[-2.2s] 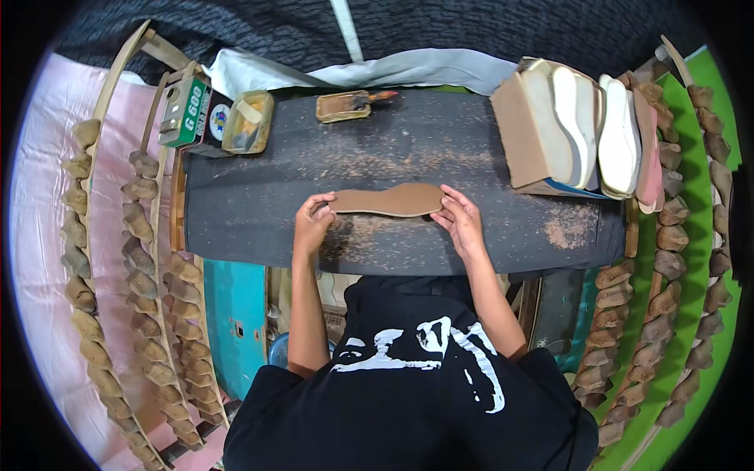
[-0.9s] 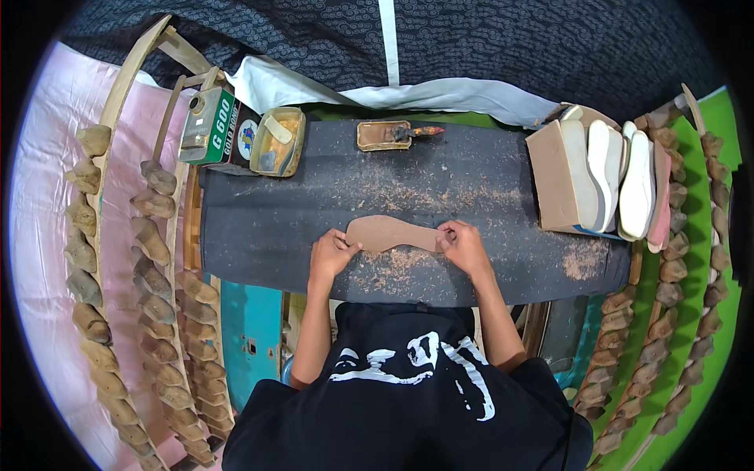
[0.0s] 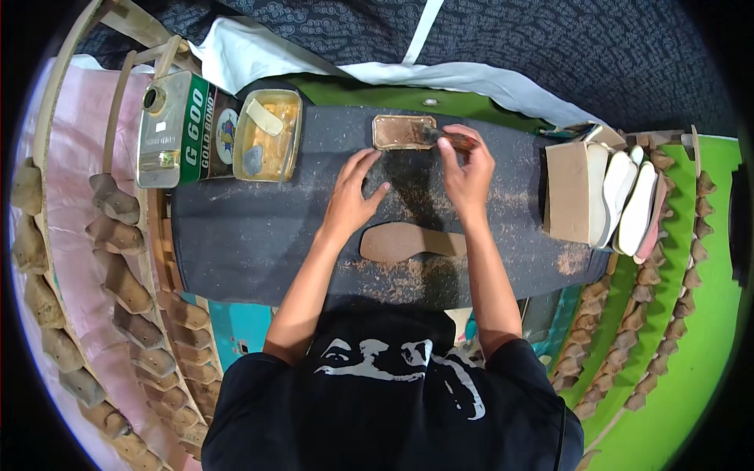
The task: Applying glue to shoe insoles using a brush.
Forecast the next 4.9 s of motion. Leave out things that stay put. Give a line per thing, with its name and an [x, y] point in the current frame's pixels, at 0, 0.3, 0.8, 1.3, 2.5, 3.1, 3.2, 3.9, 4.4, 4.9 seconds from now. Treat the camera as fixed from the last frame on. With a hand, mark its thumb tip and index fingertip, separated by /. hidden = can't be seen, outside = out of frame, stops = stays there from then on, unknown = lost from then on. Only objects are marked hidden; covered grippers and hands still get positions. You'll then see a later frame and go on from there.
brown and white insole: [415, 240] [415, 240] [418, 239] [409, 239] [427, 235] [432, 237] [417, 233] stops
red-handled glue brush: [448, 139] [460, 226] [476, 241] [442, 243] [396, 242] [401, 249] [390, 265] [502, 250] [497, 240] [462, 239]
left hand: [387, 189]/[377, 154] [374, 266]/[371, 222] [373, 261]/[363, 233] stops
right hand: [442, 141]/[447, 133] [455, 220]/[456, 213] [444, 228]/[451, 221] [419, 229]/[427, 219] [381, 224]/[390, 214] [378, 237]/[382, 225] [377, 252]/[378, 238] [483, 232]/[489, 225] [469, 220]/[475, 215] [436, 228]/[442, 220]

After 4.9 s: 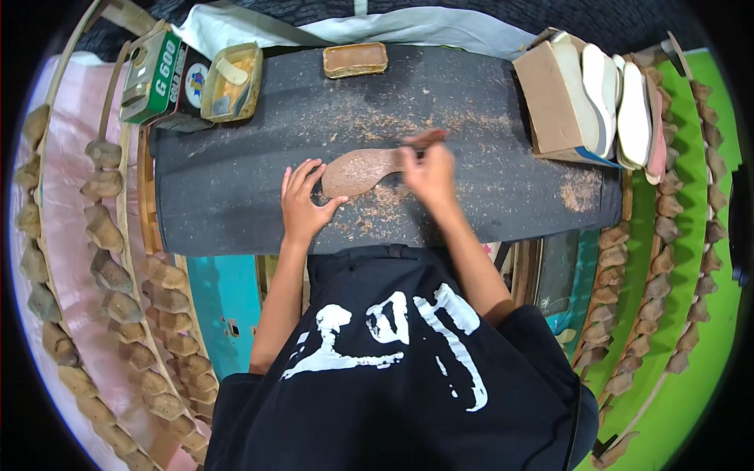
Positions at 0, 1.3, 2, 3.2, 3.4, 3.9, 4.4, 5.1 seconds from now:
brown and white insole: [379, 164] [367, 169] [396, 159] [362, 165] [381, 160] [381, 159] [382, 156] [397, 157]
red-handled glue brush: [421, 142] [379, 144] [342, 156] [380, 158] [459, 131] [361, 181] [343, 184] [362, 152]
right hand: [403, 153]/[409, 145] [373, 151]/[377, 142] [337, 156]/[341, 145] [368, 168]/[371, 159] [436, 139]/[442, 132] [350, 190]/[353, 179] [347, 194]/[348, 181] [355, 159]/[367, 154]

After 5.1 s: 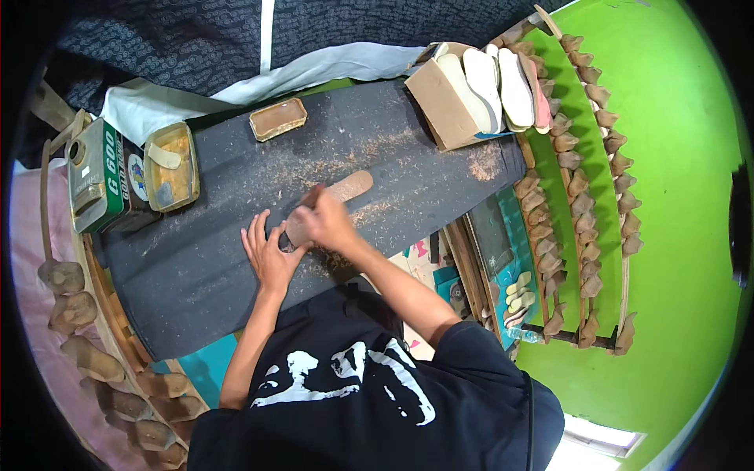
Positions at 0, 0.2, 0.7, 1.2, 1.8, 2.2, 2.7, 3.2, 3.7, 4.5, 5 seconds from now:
brown and white insole: [337, 194] [336, 197] [329, 205] [334, 199] [334, 199] [333, 205] [335, 230] [330, 260] [369, 327] [382, 405] [350, 404]
red-handled glue brush: [311, 200] [389, 166] [363, 167] [319, 107] stops
left hand: [305, 244]/[284, 226] [311, 244]/[286, 225] [310, 252]/[287, 230] [314, 175]/[272, 142] [304, 225]/[269, 216] [292, 247]/[277, 245] [281, 250]/[279, 251] [290, 284]/[273, 271] [354, 353]/[335, 350] [381, 412]/[376, 407] [342, 409]/[342, 404]
right hand: [304, 208]/[313, 200] [372, 172]/[378, 169] [348, 172]/[351, 168] [308, 111]/[310, 106] [322, 133]/[324, 118] [369, 199]/[363, 181] [383, 219]/[383, 210] [378, 237]/[373, 219] [386, 265]/[374, 257] [389, 367]/[376, 364] [375, 375]/[371, 371]

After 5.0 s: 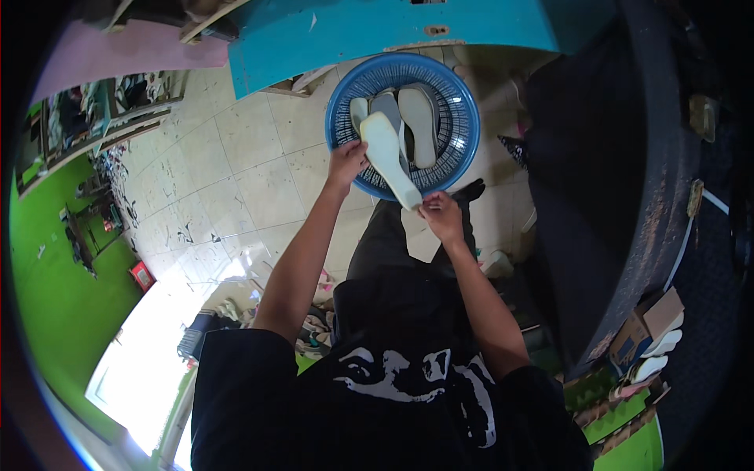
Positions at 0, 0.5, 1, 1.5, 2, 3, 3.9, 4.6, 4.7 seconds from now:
brown and white insole: [389, 161] [365, 138] [364, 138] [364, 135] [420, 141] hidden hidden hidden hidden
left hand: [365, 144]/[364, 145] [352, 127]/[348, 126] [350, 133]/[345, 115] [354, 147]/[356, 120] [470, 181]/[482, 160] [629, 248]/[637, 252] [636, 269]/[636, 276] [651, 364]/[656, 370] [652, 363]/[657, 370]
right hand: [418, 206]/[424, 202] [376, 181]/[380, 172] [377, 177]/[375, 171] [380, 172]/[382, 170] [493, 181]/[497, 181] [620, 256]/[630, 255] [633, 289]/[639, 298] [618, 373]/[621, 375] [617, 372]/[620, 377]

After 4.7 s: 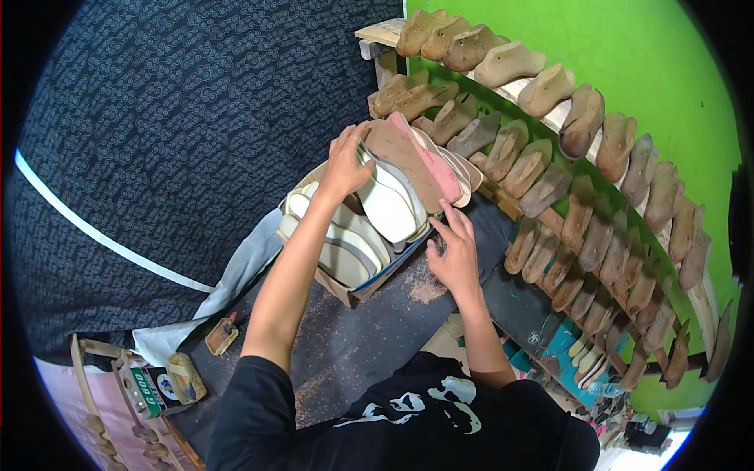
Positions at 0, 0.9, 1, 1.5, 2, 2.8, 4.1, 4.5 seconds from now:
red-handled glue brush: [230, 323] [230, 323] [230, 323] [230, 323] [230, 323] [230, 323] [238, 328] [315, 353]
brown and gray insole: hidden [286, 371] [281, 391] [256, 399] [271, 394] [266, 395] [268, 395] [274, 390]
left hand: [370, 158]/[364, 127] [259, 379]/[264, 379] [259, 396]/[264, 398] [239, 402]/[249, 402] [271, 409]/[259, 402] [276, 410]/[260, 406] [241, 366]/[226, 350] [282, 417]/[265, 401]
right hand: [435, 243]/[435, 221] [336, 357]/[327, 346] [324, 377]/[314, 363] [301, 386]/[295, 368] [309, 374]/[305, 366] [291, 373]/[288, 362] [236, 334]/[236, 327] [311, 349]/[315, 345]

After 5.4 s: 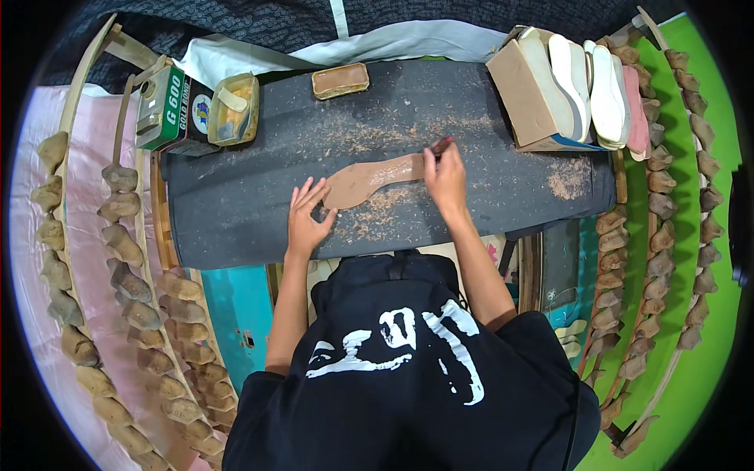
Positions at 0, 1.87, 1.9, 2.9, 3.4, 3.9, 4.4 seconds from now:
red-handled glue brush: [437, 150] [331, 178] [336, 175] [423, 152] [421, 132] [387, 141] [399, 147]
left hand: [332, 210]/[330, 188] [339, 205]/[328, 184] [338, 207]/[327, 189] [343, 208]/[344, 190] [344, 192]/[340, 173] [346, 190]/[330, 159] [346, 191]/[329, 158]
right hand: [420, 153]/[426, 151] [324, 184]/[332, 176] [333, 177]/[341, 171] [407, 156]/[413, 152] [403, 142]/[412, 137] [371, 157]/[373, 149] [381, 157]/[382, 148]

